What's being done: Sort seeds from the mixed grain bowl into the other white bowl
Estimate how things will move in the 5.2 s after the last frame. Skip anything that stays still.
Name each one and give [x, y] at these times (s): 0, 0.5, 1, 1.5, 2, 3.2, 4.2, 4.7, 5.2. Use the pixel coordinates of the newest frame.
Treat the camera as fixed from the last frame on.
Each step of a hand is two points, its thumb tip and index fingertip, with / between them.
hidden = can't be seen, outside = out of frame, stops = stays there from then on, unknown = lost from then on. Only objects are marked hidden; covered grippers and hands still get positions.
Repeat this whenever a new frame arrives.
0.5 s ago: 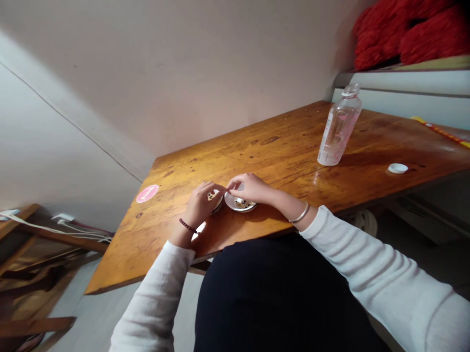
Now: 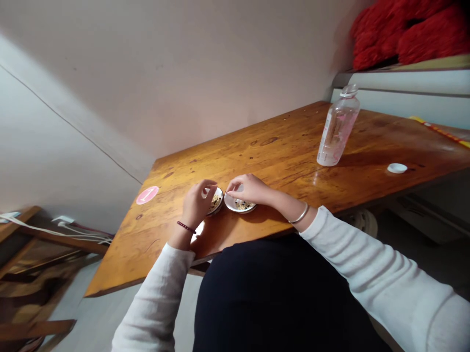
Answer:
left hand: [216, 188]/[216, 187] [219, 199]/[218, 200] [218, 198]/[216, 196] [213, 197]/[212, 199] [214, 195]/[214, 195] [222, 194]/[223, 192] stops

